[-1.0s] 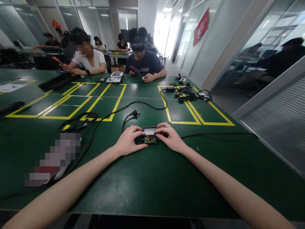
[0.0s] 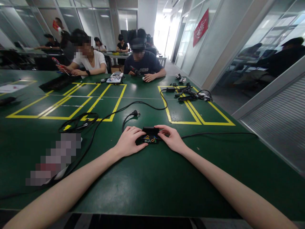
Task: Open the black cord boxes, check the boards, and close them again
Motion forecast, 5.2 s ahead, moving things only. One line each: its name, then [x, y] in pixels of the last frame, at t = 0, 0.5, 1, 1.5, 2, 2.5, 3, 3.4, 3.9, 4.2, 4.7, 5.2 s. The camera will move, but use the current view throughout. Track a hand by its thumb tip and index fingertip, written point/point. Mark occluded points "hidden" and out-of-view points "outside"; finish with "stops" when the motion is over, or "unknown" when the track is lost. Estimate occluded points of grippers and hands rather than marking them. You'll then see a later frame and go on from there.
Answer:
black plastic box lid: [151, 131] [150, 132] [150, 136] [149, 137] [150, 137] [151, 139] [151, 139] [150, 140] [150, 140] [151, 140] [149, 139] [150, 137]
left hand: [146, 144]/[146, 135] [147, 144]/[145, 139] [146, 146]/[139, 142] [146, 145]/[146, 134] [147, 143]/[144, 138] [146, 144]/[144, 141] [149, 144]/[148, 139] [150, 146]/[148, 139] [150, 145]/[150, 139] [150, 146]/[150, 139] stops
right hand: [158, 134]/[153, 128] [156, 134]/[154, 132] [157, 138]/[155, 136] [157, 142]/[154, 140] [156, 145]/[149, 137] [153, 144]/[148, 137] [152, 145]/[149, 138] [151, 146]/[149, 138] [151, 147]/[150, 140] [151, 147]/[149, 139] [156, 143]/[149, 142] [154, 141]/[149, 136]

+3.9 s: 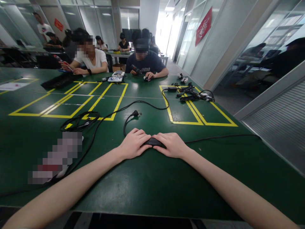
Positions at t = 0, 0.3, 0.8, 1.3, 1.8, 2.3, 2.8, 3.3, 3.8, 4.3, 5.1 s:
black inline cord box with power cord: [152, 141] [152, 141] [150, 140] [152, 138] [149, 140] [156, 141] [155, 143] [154, 144] [154, 144] [154, 145] [228, 110]
black plastic box lid: [152, 140] [152, 140] [150, 139] [152, 137] [149, 139] [156, 140] [155, 142] [154, 143] [154, 143] [154, 144] [228, 109]
left hand: [152, 145]/[151, 139] [152, 146]/[152, 138] [148, 139]/[151, 136] [150, 140]/[152, 137] [152, 143]/[149, 140] [151, 145]/[156, 139] [148, 144]/[152, 143] [149, 147]/[152, 143] [152, 147]/[151, 141] [152, 148]/[152, 141] [148, 145]/[156, 142]
right hand: [152, 147]/[152, 140] [153, 146]/[150, 139] [158, 143]/[150, 142] [156, 141]/[151, 136] [155, 141]/[150, 137] [161, 135]/[156, 136] [158, 137]/[154, 137] [155, 150]/[152, 143] [155, 149]/[151, 142] [156, 153]/[155, 145] [221, 111]/[231, 112]

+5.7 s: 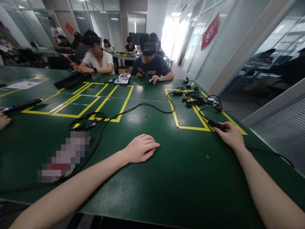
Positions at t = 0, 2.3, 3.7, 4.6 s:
black inline cord box with power cord: [216, 125] hidden [159, 147] [158, 147]
black plastic box lid: [216, 124] hidden [158, 135] [158, 135]
left hand: [155, 149]/[160, 147] [155, 149]/[158, 149] [153, 144]/[155, 141] [152, 143]/[153, 144]

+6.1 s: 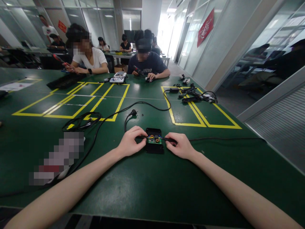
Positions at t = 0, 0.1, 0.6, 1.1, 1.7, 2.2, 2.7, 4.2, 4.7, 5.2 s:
left hand: [145, 138]/[147, 138] [144, 141]/[147, 141] [144, 147]/[146, 146] [143, 144]/[146, 144] [143, 144]/[146, 144] [144, 143]/[146, 143] [144, 141]/[143, 145] [150, 148]/[149, 138] stops
right hand: [167, 142]/[167, 145] [167, 144]/[167, 146] [166, 147]/[167, 149] [165, 144]/[162, 144] [165, 144]/[161, 143] [163, 146]/[162, 144] [161, 146]/[164, 145] [161, 136]/[159, 137] [160, 137]/[161, 138] [160, 137]/[162, 136]

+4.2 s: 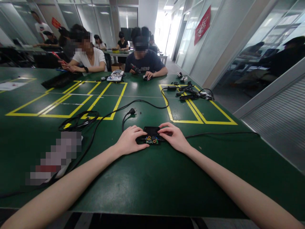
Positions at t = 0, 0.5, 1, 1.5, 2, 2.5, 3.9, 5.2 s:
black plastic box lid: [152, 130] [151, 130] [152, 131] [152, 131] [152, 132] [151, 135] [152, 139] [152, 140]
right hand: [159, 133]/[157, 134] [158, 134]/[159, 135] [158, 134]/[160, 134] [159, 134]/[161, 133] [159, 134]/[160, 133] [159, 139]/[161, 135] [157, 143]/[150, 137] [153, 147]/[150, 139]

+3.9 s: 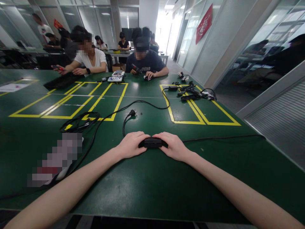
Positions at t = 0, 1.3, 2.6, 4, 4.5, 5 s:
black inline cord box with power cord: [153, 143] [153, 143] [150, 142] [150, 142] [161, 136] [218, 107]
black plastic box lid: [153, 141] [153, 141] [150, 141] [150, 140] [161, 135] [218, 106]
left hand: [145, 147]/[149, 140] [152, 148]/[150, 141] [152, 143]/[146, 145] [151, 145]/[148, 143] [149, 142]/[151, 130] [148, 144]/[153, 141]
right hand: [158, 145]/[151, 139] [154, 149]/[151, 140] [158, 144]/[152, 141] [155, 150]/[146, 141] [161, 141]/[153, 130] [213, 109]/[220, 99]

